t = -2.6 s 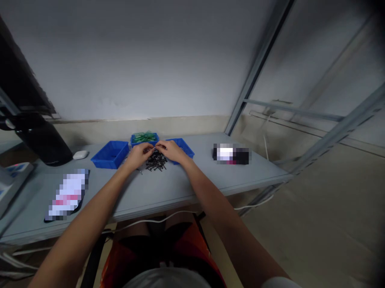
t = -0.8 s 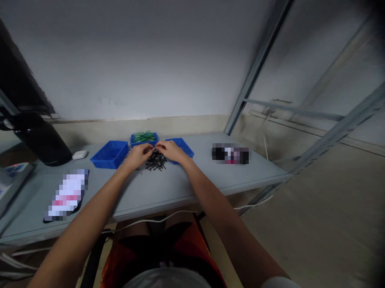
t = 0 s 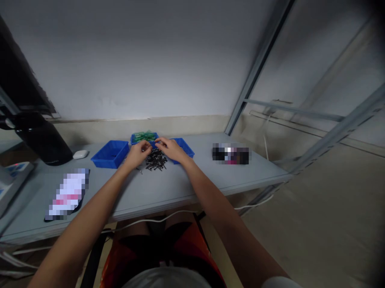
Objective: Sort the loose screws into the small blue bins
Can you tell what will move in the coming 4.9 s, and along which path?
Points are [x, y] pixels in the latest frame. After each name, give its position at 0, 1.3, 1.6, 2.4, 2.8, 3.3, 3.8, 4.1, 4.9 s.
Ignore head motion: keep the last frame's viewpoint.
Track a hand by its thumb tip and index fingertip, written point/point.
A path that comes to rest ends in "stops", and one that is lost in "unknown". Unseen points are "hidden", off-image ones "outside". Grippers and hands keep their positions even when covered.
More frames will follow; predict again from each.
small silver screw: [153, 143] [153, 146] [154, 145] [155, 143] [155, 142] [164, 140] hidden hidden hidden
left hand: [152, 147]/[151, 148] [150, 145]/[151, 144] [150, 145]/[152, 145] [153, 148]/[154, 148] [148, 143]/[150, 143] [149, 150]/[150, 149] [143, 158]/[145, 160] [142, 157]/[144, 159] [140, 157]/[144, 159]
right hand: [156, 145]/[153, 144] [157, 148]/[153, 150] [157, 146]/[154, 148] [157, 142]/[154, 144] [158, 143]/[155, 146] [164, 140]/[161, 142] [174, 143]/[172, 144] [163, 145]/[161, 147] [160, 147]/[158, 149]

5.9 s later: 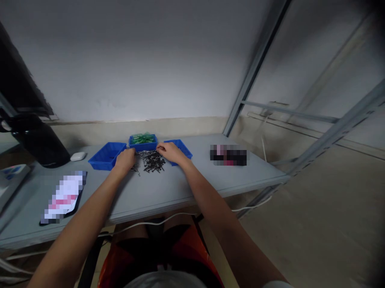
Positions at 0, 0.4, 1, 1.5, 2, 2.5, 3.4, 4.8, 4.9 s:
left hand: [132, 156]/[135, 154] [145, 147]/[147, 144] [148, 149]/[152, 148] [150, 147]/[151, 147] [149, 146]/[150, 145] [152, 148]/[152, 148] stops

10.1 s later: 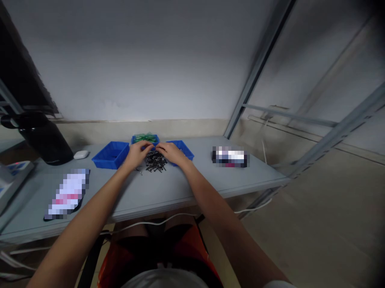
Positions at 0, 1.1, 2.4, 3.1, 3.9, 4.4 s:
left hand: [152, 147]/[154, 147] [150, 145]/[152, 146] [145, 152]/[146, 153] [152, 151]/[153, 150] stops
right hand: [156, 149]/[154, 152] [159, 145]/[157, 147] [163, 145]/[161, 146] [157, 148]/[156, 152] [155, 151]/[154, 155] [156, 148]/[154, 149]

